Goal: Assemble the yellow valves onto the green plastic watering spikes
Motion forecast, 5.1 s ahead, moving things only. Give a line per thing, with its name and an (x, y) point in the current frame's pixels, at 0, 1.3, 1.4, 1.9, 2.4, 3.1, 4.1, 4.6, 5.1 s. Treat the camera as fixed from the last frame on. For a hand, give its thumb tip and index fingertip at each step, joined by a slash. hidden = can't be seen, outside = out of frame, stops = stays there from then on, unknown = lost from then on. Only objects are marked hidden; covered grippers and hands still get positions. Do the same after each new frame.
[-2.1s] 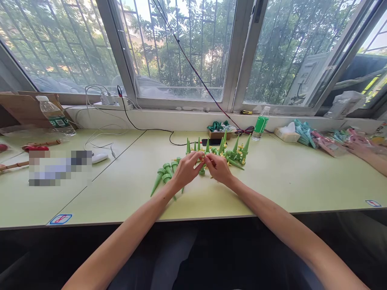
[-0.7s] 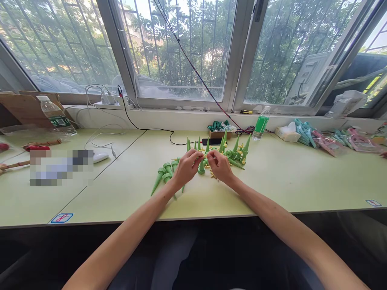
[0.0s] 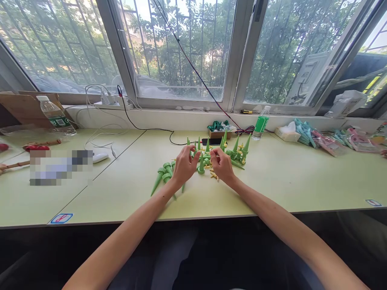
small yellow valve: (211, 153) (209, 154) (209, 153) (204, 156) (200, 153) stops
green plastic watering spike: (201, 165) (202, 163) (201, 162) (197, 158) (191, 152) stops
left hand: (199, 153)/(197, 150) (204, 167)/(200, 168) (204, 168)/(199, 169) (201, 160)/(198, 162) (198, 153)/(196, 152) stops
right hand: (211, 152)/(212, 157) (208, 154)/(209, 156) (208, 154)/(209, 156) (204, 155)/(204, 156) (205, 159)/(202, 158) (205, 157)/(202, 157) (203, 157)/(200, 158) stops

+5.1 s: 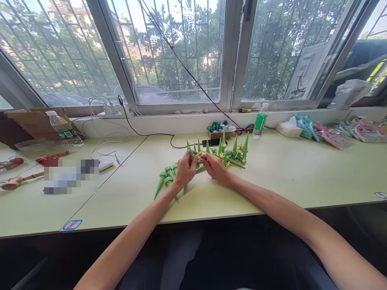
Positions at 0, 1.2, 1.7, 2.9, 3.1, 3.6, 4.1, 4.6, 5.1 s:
right hand: (202, 160)/(201, 162) (202, 159)/(202, 162) (203, 159)/(201, 159) (201, 160)/(201, 161) (202, 160)/(205, 165) (201, 160)/(202, 162) (201, 161)/(200, 160) (201, 161)/(205, 167) (200, 162)/(206, 168)

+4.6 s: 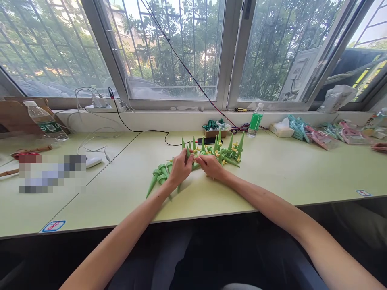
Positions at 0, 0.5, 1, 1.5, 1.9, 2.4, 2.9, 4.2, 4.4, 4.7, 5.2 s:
green plastic watering spike: (187, 154) (187, 155) (186, 154) (187, 154) (186, 154) (187, 153) (184, 151) (194, 146) stops
left hand: (193, 155)/(193, 155) (193, 155)/(193, 156) (192, 153)/(191, 156) (192, 154)/(192, 157) (192, 155)/(192, 157) (192, 155)/(191, 159) (190, 153)/(189, 155) (198, 148)/(198, 150) (201, 147)/(201, 149) (201, 148)/(201, 151) (197, 147)/(197, 149)
right hand: (196, 159)/(200, 165) (195, 160)/(201, 166) (195, 161)/(196, 163) (195, 161)/(199, 167) (194, 163)/(196, 165) (194, 163)/(197, 167) (194, 162)/(199, 163) (208, 157)/(201, 150) (208, 159)/(201, 149) (204, 159)/(202, 149) (201, 162)/(201, 147)

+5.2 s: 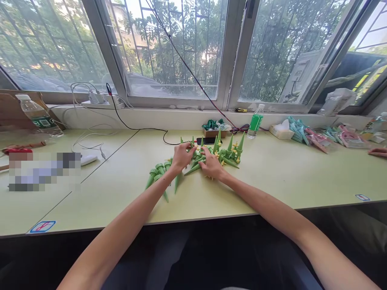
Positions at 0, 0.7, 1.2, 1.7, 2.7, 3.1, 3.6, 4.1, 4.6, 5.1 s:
green watering spike with yellow valve: (202, 145) (202, 145) (202, 145) (202, 149) (221, 141) (226, 140) stops
green plastic watering spike: (193, 169) (194, 178) stops
left hand: (196, 147)/(196, 149) (194, 144)/(193, 146) (196, 147)/(195, 150) (197, 139)/(198, 150) (197, 158)/(198, 161) (205, 156)/(209, 151) (202, 157)/(207, 155) (205, 157)/(210, 155) (204, 158)/(208, 157) (202, 158)/(207, 159)
right hand: (200, 162)/(200, 147) (201, 161)/(197, 150) (203, 157)/(199, 151) (198, 155)/(198, 152) (215, 143)/(214, 140) (219, 142)/(217, 141) stops

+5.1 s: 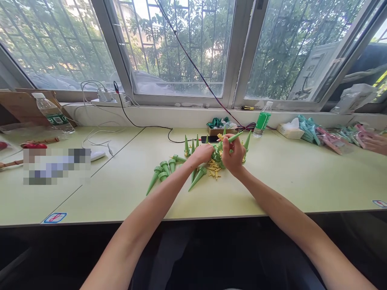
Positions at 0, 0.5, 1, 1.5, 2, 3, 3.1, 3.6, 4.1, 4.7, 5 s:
green watering spike with yellow valve: (233, 138) (230, 137) (222, 138) (210, 143) (208, 144) (209, 148) stops
left hand: (206, 156)/(211, 158) (199, 158)/(205, 160) (212, 154)/(214, 146) (211, 147)/(210, 142) (209, 148)/(207, 149) (201, 163)/(205, 155) (200, 165)/(204, 157) (201, 152)/(204, 150) (201, 149)/(202, 150) (195, 154)/(198, 154) (188, 173)/(198, 174)
right hand: (226, 139)/(223, 139) (221, 140)/(220, 140) (215, 141)/(218, 143) (213, 143)/(211, 145) (194, 172)/(195, 176) (187, 185)/(194, 189) (187, 186)/(195, 190) (190, 183)/(199, 188) (191, 182)/(198, 188) (205, 161)/(204, 166) (201, 167)/(200, 169)

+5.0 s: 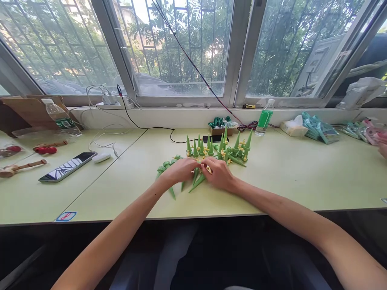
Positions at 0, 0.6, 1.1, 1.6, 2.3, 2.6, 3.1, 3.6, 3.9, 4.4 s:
green plastic watering spike: hidden hidden hidden hidden (186, 160) (183, 154) (174, 149) (175, 147) (172, 147) (171, 146)
green plastic watering spike: (198, 181) (201, 181) (204, 169) stops
green plastic watering spike: (171, 190) (171, 190) (171, 190) (171, 190) (171, 190) (171, 190) (171, 190) (181, 192) (183, 190) (186, 181)
left hand: (190, 172)/(200, 173) (196, 159)/(199, 159) (209, 154)/(208, 156) (196, 151)/(199, 153) (179, 162)/(185, 160) (179, 158)/(182, 157) (179, 153)/(176, 154) (181, 151)/(179, 153) (178, 148)/(177, 151) (177, 148)/(177, 150)
right hand: (203, 166)/(202, 168) (206, 166)/(205, 169) (197, 184)/(206, 188) (196, 185)/(203, 188) (198, 177)/(200, 179) (200, 174)/(201, 177) (196, 184)/(199, 187) (190, 195)/(188, 185) (189, 212)/(187, 198) (196, 189)/(194, 189)

